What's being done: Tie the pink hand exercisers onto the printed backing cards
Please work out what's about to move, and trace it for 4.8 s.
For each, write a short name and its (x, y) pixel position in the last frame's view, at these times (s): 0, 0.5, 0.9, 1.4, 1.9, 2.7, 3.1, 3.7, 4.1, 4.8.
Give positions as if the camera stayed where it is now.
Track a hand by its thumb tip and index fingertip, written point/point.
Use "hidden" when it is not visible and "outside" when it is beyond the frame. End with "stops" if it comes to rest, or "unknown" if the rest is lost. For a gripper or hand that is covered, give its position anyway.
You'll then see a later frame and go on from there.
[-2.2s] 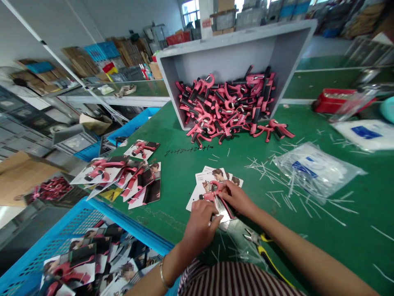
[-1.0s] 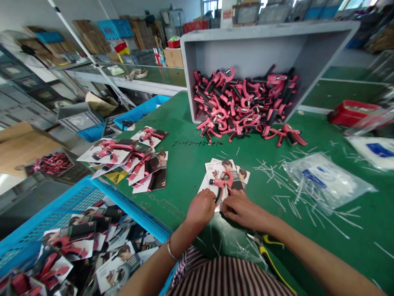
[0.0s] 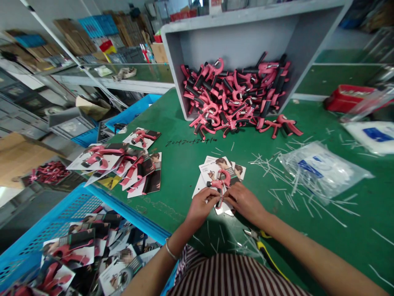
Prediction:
yellow-handled cutting pliers: (259, 240) (259, 240) (259, 240) (259, 240) (259, 239) (275, 252) (271, 242) (255, 250) (255, 250) (252, 249)
pink hand exerciser: (222, 183) (221, 183) (222, 183) (223, 182) (221, 181) (229, 196) (233, 200) (229, 180) (229, 182) (239, 187)
printed backing card: (217, 183) (217, 183) (218, 183) (221, 182) (221, 186) (228, 195) (234, 202) (234, 186) (235, 187) (239, 189)
left hand: (218, 198)/(221, 198) (221, 200)/(223, 202) (219, 201)/(221, 207) (216, 202)/(215, 200) (218, 191)/(220, 193) (243, 234)/(233, 211) (249, 232)/(240, 216) (239, 209)/(235, 192) (236, 211)/(237, 195) (241, 214)/(239, 200)
right hand: (225, 197)/(226, 199) (223, 199)/(225, 200) (223, 200)/(226, 204) (228, 195)/(229, 201) (277, 263)/(269, 230) (300, 287)/(269, 263) (282, 264)/(272, 264) (275, 286)/(244, 269) (271, 275)/(241, 269) (258, 271)/(246, 268)

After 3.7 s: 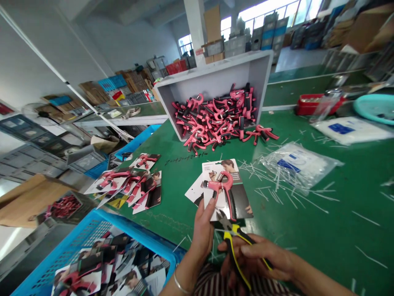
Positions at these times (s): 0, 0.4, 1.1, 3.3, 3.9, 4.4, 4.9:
yellow-handled cutting pliers: (231, 231) (231, 232) (234, 236) hidden hidden (229, 212) (229, 204)
pink hand exerciser: (222, 187) (222, 188) (230, 191) (151, 168) stops
printed backing card: (227, 192) (227, 192) (231, 193) (151, 172) stops
right hand: (243, 253)/(223, 248) (241, 247)/(222, 249) (237, 251)/(233, 255) unknown

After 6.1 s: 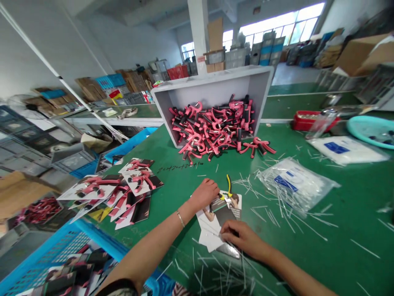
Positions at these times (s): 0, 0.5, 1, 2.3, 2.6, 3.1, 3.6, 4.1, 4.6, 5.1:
yellow-handled cutting pliers: (227, 196) (194, 172) stops
printed backing card: (219, 226) (205, 200) (219, 216) (225, 223) (223, 223) (227, 217) (216, 235) (215, 234) (214, 235) (214, 231)
white cable tie: hidden hidden hidden hidden hidden (234, 210) (231, 210) (225, 210) (228, 220) (225, 223)
left hand: (218, 193)/(219, 192) (151, 173)/(142, 167) (221, 243)/(219, 221) (195, 201)/(195, 202) (197, 210)/(196, 205) (218, 209)/(215, 204) (210, 229)/(210, 221) (208, 228)/(209, 219) (207, 227)/(209, 219) (210, 228)/(210, 224)

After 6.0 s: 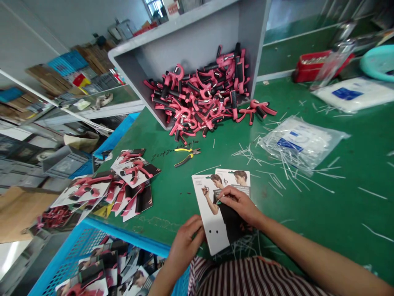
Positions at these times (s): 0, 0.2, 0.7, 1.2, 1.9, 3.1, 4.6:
printed backing card: (219, 212) (219, 212) (217, 215) (215, 209) (217, 208) (204, 212) (224, 210)
white cable tie: (223, 197) (222, 198) (220, 202) (215, 208) hidden hidden hidden
white cable tie: hidden hidden hidden hidden hidden (207, 156) (234, 191)
left hand: (205, 228)/(215, 225) (209, 218)/(217, 217) (214, 222)/(220, 218) (209, 213)/(209, 205) (207, 213)/(205, 199) (182, 211)/(182, 203) (207, 196)/(209, 192)
right hand: (222, 198)/(219, 199) (222, 199)/(220, 198) (222, 202)/(220, 201) (221, 208)/(215, 210) (217, 209)/(215, 209) (220, 158)/(218, 160) (224, 191)/(220, 191)

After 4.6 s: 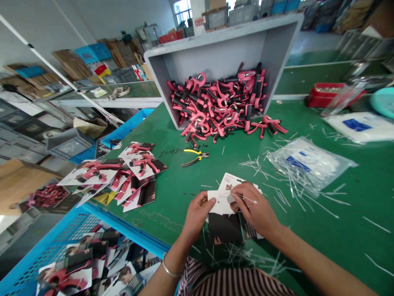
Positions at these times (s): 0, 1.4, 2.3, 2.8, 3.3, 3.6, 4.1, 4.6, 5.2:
printed backing card: (231, 215) (244, 231) (239, 243) (241, 253) (241, 256) (242, 253) (233, 205) (235, 204) (233, 207)
pink hand exerciser: (259, 127) (259, 127) (259, 127) (259, 127) (259, 127) (259, 127) (259, 127) (249, 154) (233, 203)
white cable tie: (245, 198) (241, 187) (233, 207) (226, 227) (226, 232) (227, 227) (228, 221) (229, 221) hidden
left hand: (217, 199)/(217, 196) (218, 209)/(220, 210) (218, 222)/(225, 220) (220, 228)/(227, 230) (216, 232)/(215, 217) (218, 222)/(219, 218) (222, 217)/(215, 205) (208, 216)/(206, 205) (220, 207)/(222, 199)
right hand: (234, 197)/(231, 196) (232, 195)/(231, 197) (228, 214)/(225, 212) (226, 231)/(225, 222) (222, 237)/(222, 234) (228, 239)/(227, 233) (262, 148)/(260, 145) unknown

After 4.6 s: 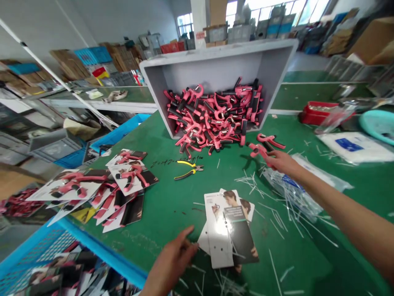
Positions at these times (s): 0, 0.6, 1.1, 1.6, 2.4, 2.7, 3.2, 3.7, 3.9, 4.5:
pink hand exerciser: (247, 173) (227, 230) (230, 227) (229, 225) (229, 228) (229, 227) (227, 227) (226, 230) stops
left hand: (199, 244)/(197, 228) (212, 233)/(215, 223) (228, 220)/(227, 219) (229, 222)/(231, 222) (228, 226)/(230, 228) (229, 224)/(230, 229) (229, 248)/(234, 250) (215, 264)/(215, 258) (216, 260)/(222, 260) (218, 256)/(220, 257)

